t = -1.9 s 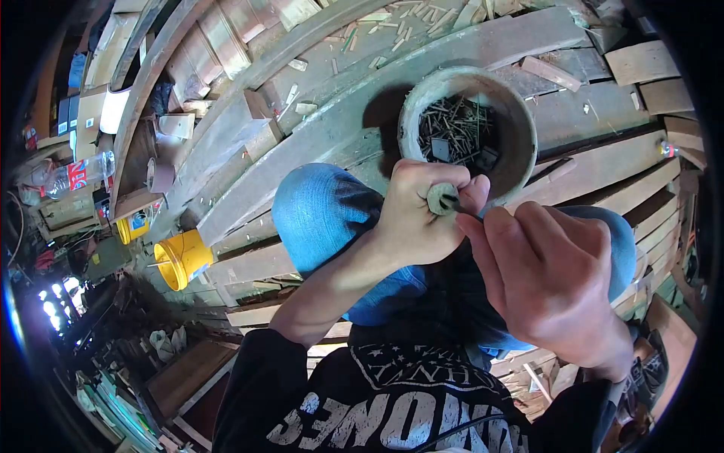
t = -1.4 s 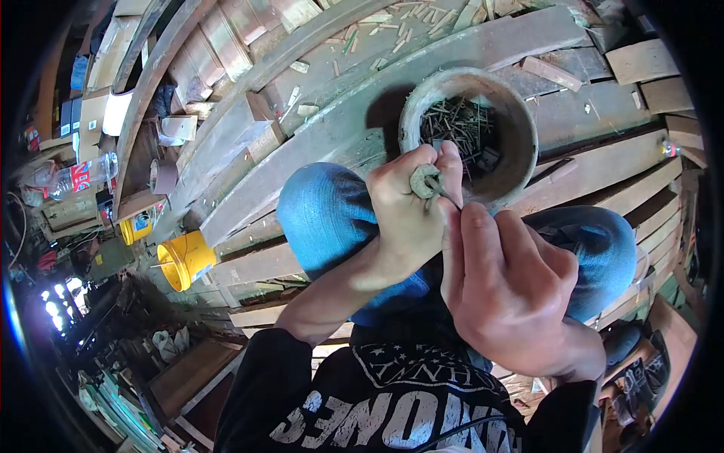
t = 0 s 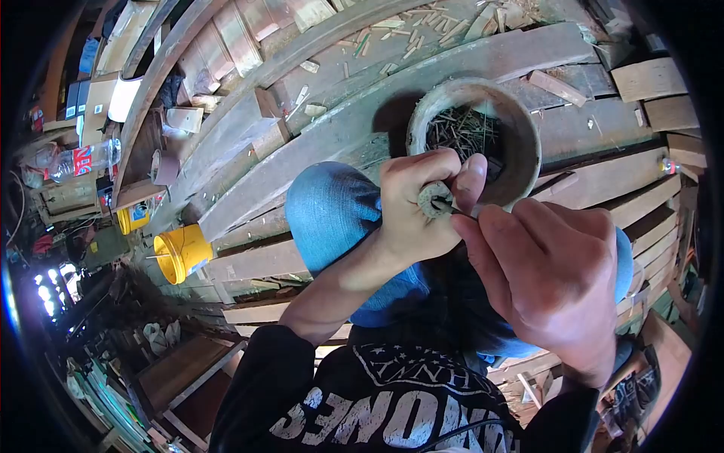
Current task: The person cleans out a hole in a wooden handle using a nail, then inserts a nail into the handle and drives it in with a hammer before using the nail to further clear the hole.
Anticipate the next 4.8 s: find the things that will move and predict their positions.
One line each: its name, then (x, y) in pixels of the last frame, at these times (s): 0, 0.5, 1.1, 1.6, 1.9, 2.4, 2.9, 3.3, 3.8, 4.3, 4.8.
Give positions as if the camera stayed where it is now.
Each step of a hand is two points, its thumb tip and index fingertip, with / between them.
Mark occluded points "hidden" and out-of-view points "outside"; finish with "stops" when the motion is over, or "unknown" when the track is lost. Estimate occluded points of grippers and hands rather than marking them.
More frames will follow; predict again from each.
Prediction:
cylindrical wooden handle: (434, 198) (431, 174) (454, 213) (446, 180) (439, 190) (446, 179) (443, 195) (445, 190) (437, 174) (460, 218) (457, 192)
long metal nail: (455, 211) (448, 184) (468, 219) (461, 190) (456, 198) (456, 187) (451, 199) (451, 197) (445, 186) (467, 221) (465, 200)
left hand: (478, 162)/(440, 194) (450, 135)/(425, 179) (491, 225)/(473, 215) (466, 145)/(445, 177) (480, 151)/(437, 180) (472, 139)/(438, 176) (486, 187)/(450, 196) (478, 170)/(441, 191) (463, 138)/(438, 161) (474, 227)/(473, 213) (482, 172)/(452, 190)
right hand: (484, 222)/(498, 220) (467, 212)/(478, 213) (497, 229)/(512, 228) (474, 209)/(487, 219) (481, 208)/(499, 213) (468, 205)/(480, 211) (477, 202)/(493, 204) (466, 217)/(479, 219) (461, 198)/(477, 215) (492, 231)/(508, 232) (477, 212)/(496, 231)

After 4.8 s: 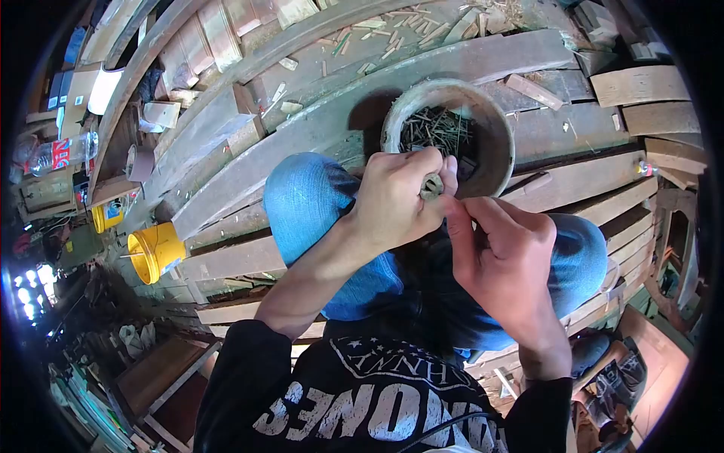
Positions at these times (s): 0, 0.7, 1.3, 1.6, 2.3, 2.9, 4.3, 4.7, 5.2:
cylindrical wooden handle: (431, 186) (441, 205) (436, 174) (436, 192) (435, 174) (435, 180) (427, 178) (423, 178) (428, 182)
long metal nail: (439, 193) (454, 209) (447, 181) (446, 199) (449, 182) (445, 190) (441, 188) stops
left hand: (457, 167)/(426, 184) (454, 212)/(452, 203) (454, 150)/(428, 169) (449, 204)/(447, 197) (465, 177)/(438, 185) (461, 165)/(434, 180) (473, 153)/(422, 182) (464, 154)/(414, 180) (467, 173)/(425, 187)
right hand: (451, 204)/(470, 222) (476, 220)/(490, 222) (463, 192)/(474, 206) (463, 207)/(484, 215) (466, 192)/(475, 206) (455, 205)/(469, 221) (454, 200)/(470, 218) (461, 210)/(482, 225) (457, 202)/(477, 220)

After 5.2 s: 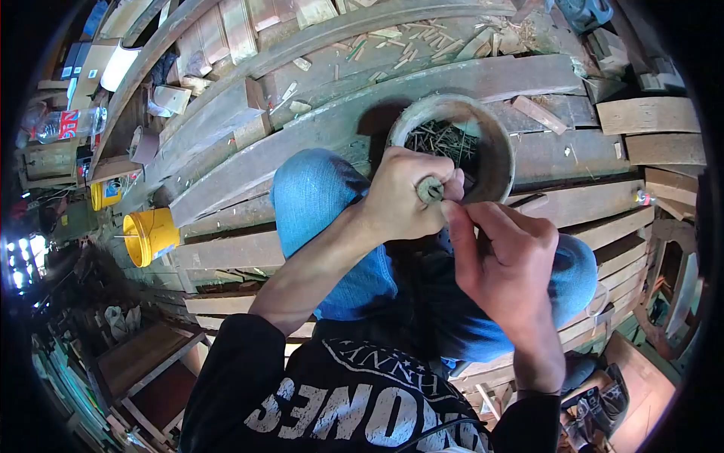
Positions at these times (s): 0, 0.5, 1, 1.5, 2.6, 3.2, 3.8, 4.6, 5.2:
cylindrical wooden handle: (429, 190) (420, 169) (423, 184) (429, 160) (436, 175) (417, 149) (406, 140) (432, 176) (417, 135)
long metal nail: (439, 198) (434, 174) (432, 188) (440, 163) (445, 173) (422, 155) (412, 147) (436, 175) (422, 141)
left hand: (467, 185)/(425, 194) (450, 137)/(414, 168) (455, 171)/(421, 185) (467, 154)/(425, 158) (442, 186)/(446, 181) (434, 122)/(411, 149) (418, 96)/(403, 134) (448, 180)/(443, 175) (433, 110)/(416, 128)
right hand: (455, 211)/(472, 229) (447, 182)/(463, 213) (446, 200)/(467, 214) (458, 173)/(480, 195) (460, 181)/(479, 190) (431, 170)/(449, 188) (419, 158)/(437, 192) (454, 181)/(474, 193) (430, 151)/(443, 180)

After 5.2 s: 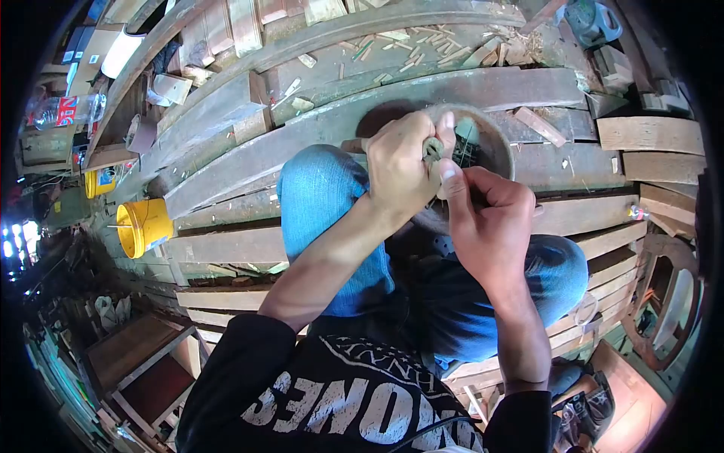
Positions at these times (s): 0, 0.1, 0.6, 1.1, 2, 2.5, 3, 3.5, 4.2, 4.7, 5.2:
cylindrical wooden handle: (431, 149) (431, 154) (440, 188) (428, 160) (442, 176) (449, 148) (540, 237) (543, 238) (536, 232) (543, 212) (535, 219)
long metal nail: (438, 157) (441, 162) (447, 193) (434, 170) (450, 182) hidden hidden hidden (542, 238) (548, 225) (540, 232)
left hand: (449, 126)/(431, 142) (454, 130)/(431, 140) (459, 197)/(445, 199) (450, 137)/(428, 159) (462, 177)/(441, 177) (403, 60)/(394, 98) (460, 123)/(478, 148) (484, 196)/(574, 192) (457, 97)/(508, 137) (469, 326)/(569, 344) (455, 352)/(555, 350)
right hand: (445, 169)/(454, 197) (453, 170)/(462, 193) (460, 202)/(480, 218) (441, 181)/(456, 209) (463, 189)/(475, 199) (458, 198)/(480, 175) (535, 244)/(538, 252) (538, 242)/(536, 252) (528, 236)/(528, 248) (532, 222)/(531, 236) (524, 230)/(524, 244)

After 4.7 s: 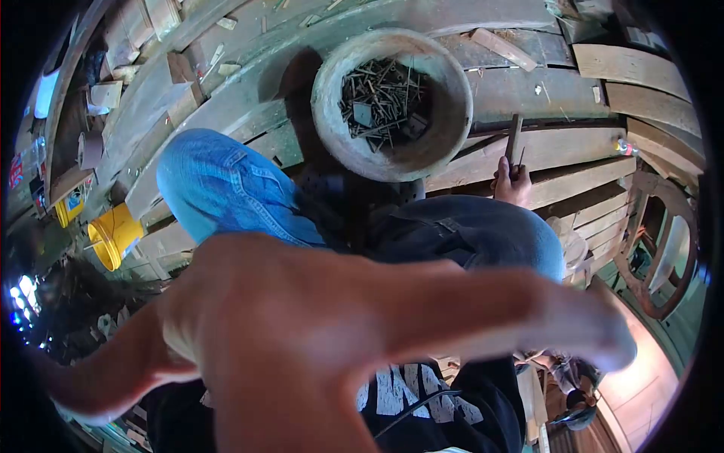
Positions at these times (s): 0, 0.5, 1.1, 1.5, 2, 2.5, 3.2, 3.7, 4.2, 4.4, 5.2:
cylindrical wooden handle: (514, 145) (505, 153) (553, 110) outside (362, 67) (332, 82) (322, 122) (330, 110) (325, 95) (320, 105) (307, 114)
long metal nail: (521, 160) (512, 167) (563, 137) (501, 68) (517, 92) (408, 109) (423, 178) (455, 147) (420, 150) (394, 159) (409, 173)
left hand: (176, 449)/(515, 396) outside/(491, 400) unknown
right hand: (501, 157)/(502, 172) (493, 166)/(495, 182) (541, 135)/(540, 155) (449, 91)/(513, 86) (528, 97)/(557, 167) (438, 130)/(483, 153) (402, 171)/(462, 190) (459, 169)/(513, 184) (433, 174)/(476, 181) (424, 182)/(464, 215) (427, 188)/(483, 191)

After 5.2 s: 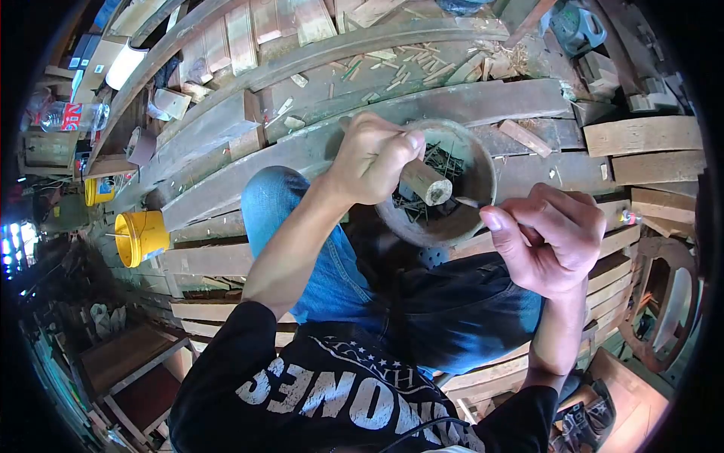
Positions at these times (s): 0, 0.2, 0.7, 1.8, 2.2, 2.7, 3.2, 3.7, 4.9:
cylindrical wooden handle: (414, 173) (414, 171) (386, 152) (417, 163) (423, 169) (434, 168) (446, 192) (432, 181) (436, 176)
long metal nail: (474, 205) (462, 204) (461, 194) (466, 197) (460, 197) (469, 203) (510, 193) (471, 196) (480, 197)
left hand: (416, 136)/(401, 163) (416, 136)/(398, 161) (413, 137)/(391, 155) (417, 132)/(395, 152) (422, 135)/(406, 156) (444, 130)/(423, 187) (451, 148)/(456, 193) (415, 130)/(419, 182) (398, 176)/(437, 180)
right hand: (482, 211)/(505, 214) (473, 215)/(501, 215) (478, 202)/(499, 220) (478, 217)/(499, 226) (480, 203)/(505, 227) (481, 209)/(496, 220) (480, 202)/(498, 188) (441, 216)/(467, 171) (482, 204)/(501, 197)

